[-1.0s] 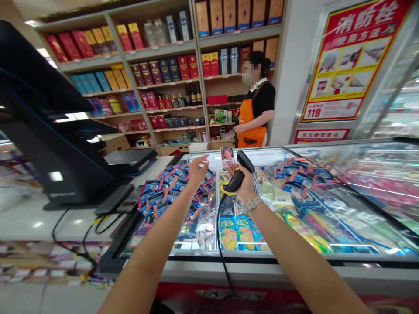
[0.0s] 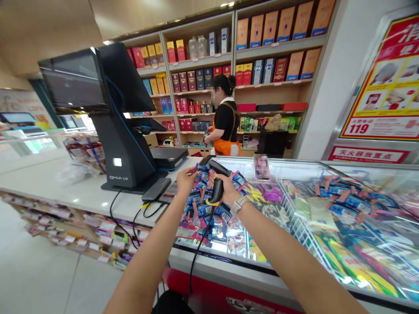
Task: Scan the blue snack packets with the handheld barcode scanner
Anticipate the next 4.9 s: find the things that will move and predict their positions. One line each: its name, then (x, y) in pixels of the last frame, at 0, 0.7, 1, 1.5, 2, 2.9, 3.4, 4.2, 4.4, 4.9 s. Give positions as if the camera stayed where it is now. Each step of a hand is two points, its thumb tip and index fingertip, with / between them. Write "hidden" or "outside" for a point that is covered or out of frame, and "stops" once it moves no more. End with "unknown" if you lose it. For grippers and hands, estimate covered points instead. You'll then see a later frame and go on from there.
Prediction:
black handheld barcode scanner: (218, 181) (322, 202) (317, 204) (336, 203) (357, 199) (238, 193) (265, 196) (310, 202) (306, 204) (322, 200)
blue snack packet: (202, 170) (284, 180) (282, 182) (304, 185) (327, 188) hidden hidden hidden hidden hidden
blue snack packet: hidden hidden hidden hidden hidden (216, 177) (220, 174) (273, 187) stops
left hand: (200, 172)/(197, 168) (281, 179)/(278, 183) (280, 182)/(277, 185) unknown
right hand: (213, 174)/(211, 174) (311, 197)/(316, 200) (309, 202)/(320, 205) (330, 192)/(329, 194) (354, 189)/(347, 191) (232, 184)/(233, 184) unknown

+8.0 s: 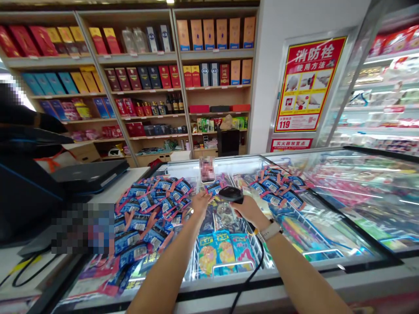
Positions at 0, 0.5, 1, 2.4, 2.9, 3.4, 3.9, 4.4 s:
black handheld barcode scanner: (236, 201) (255, 199) (278, 195) (163, 210) (213, 193) (237, 199) (234, 204) (295, 193)
blue snack packet: (213, 188) (224, 192) (261, 182) hidden hidden hidden hidden hidden
blue snack packet: hidden hidden hidden (148, 199) (198, 190) (211, 189) (211, 191) (267, 180)
left hand: (214, 192)/(211, 194) (221, 193)/(220, 194) (251, 185)/(253, 182) (151, 197)/(145, 202) (190, 190)/(186, 191) (208, 191)/(206, 192) (207, 192)/(208, 193) (262, 178)/(262, 176)
right hand: (230, 206)/(237, 213) (248, 191)/(248, 192) (275, 188)/(275, 189) (158, 202)/(156, 205) (208, 183)/(209, 186) (229, 199)/(233, 204) (227, 205)/(232, 206) (296, 188)/(296, 187)

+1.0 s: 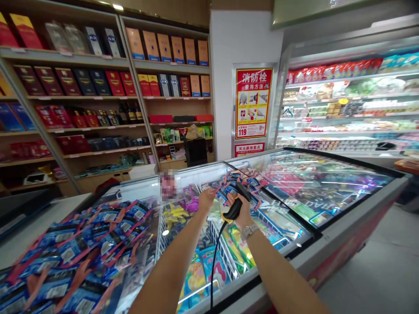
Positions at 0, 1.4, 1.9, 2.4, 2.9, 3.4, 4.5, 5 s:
black handheld barcode scanner: (238, 201) (103, 255) (171, 215) (198, 216) (196, 222) (251, 197) (159, 224) (137, 251)
blue snack packet: hidden (79, 245) (155, 215) (173, 210) (173, 211) (228, 188) hidden hidden
left hand: (216, 195)/(218, 192) (86, 241)/(72, 250) (145, 217)/(139, 220) (169, 213)/(168, 214) (169, 213)/(169, 214) (224, 187)/(224, 185) (130, 220)/(131, 217) (118, 241)/(110, 250)
right hand: (236, 195)/(235, 197) (94, 246)/(91, 252) (165, 205)/(167, 208) (190, 218)/(196, 223) (189, 225)/(194, 225) (252, 192)/(251, 191) (152, 213)/(153, 216) (128, 242)/(124, 248)

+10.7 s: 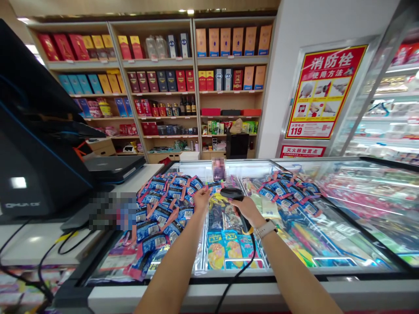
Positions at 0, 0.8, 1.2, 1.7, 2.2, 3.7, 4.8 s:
black handheld barcode scanner: (236, 201) (240, 203) (297, 196) (309, 204) (270, 188) (242, 193) (283, 189)
blue snack packet: (214, 188) (217, 188) (248, 189) (288, 190) hidden hidden hidden
blue snack packet: hidden hidden hidden hidden hidden (221, 185) (258, 180)
right hand: (228, 201)/(234, 210) (233, 203)/(239, 211) (296, 188)/(295, 190) (310, 195)/(309, 199) (268, 182)/(269, 183) (236, 187)/(237, 187) (281, 181)/(282, 183)

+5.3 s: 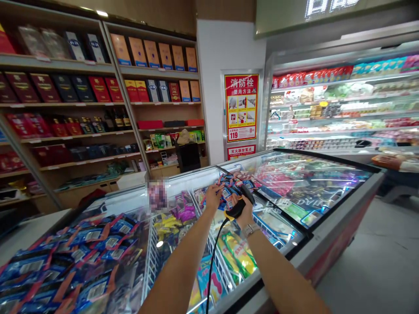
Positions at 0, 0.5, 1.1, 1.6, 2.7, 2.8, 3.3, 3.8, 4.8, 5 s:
black handheld barcode scanner: (241, 201) (213, 205) (120, 280) (110, 274) (161, 243) (167, 238) (183, 223) (178, 233) (230, 206) (225, 207)
blue snack packet: hidden hidden hidden hidden (139, 232) (151, 225) (155, 222) (153, 223) (217, 194) hidden
pile of blue snack packets: (75, 262) (75, 262) outside (56, 290) (66, 272) stops
left hand: (221, 189)/(224, 186) (183, 204)/(185, 198) outside outside/(91, 275) (135, 231)/(126, 237) (149, 227)/(143, 230) (154, 224)/(151, 232) (150, 224)/(149, 234) (211, 202)/(210, 194) (197, 206)/(198, 198)
right hand: (240, 195)/(241, 197) (209, 200)/(210, 200) (107, 277)/(105, 280) (101, 266)/(99, 267) (154, 232)/(158, 237) (160, 228)/(165, 231) (175, 220)/(178, 220) (171, 236)/(177, 241) (227, 199)/(228, 199) (222, 201)/(222, 201)

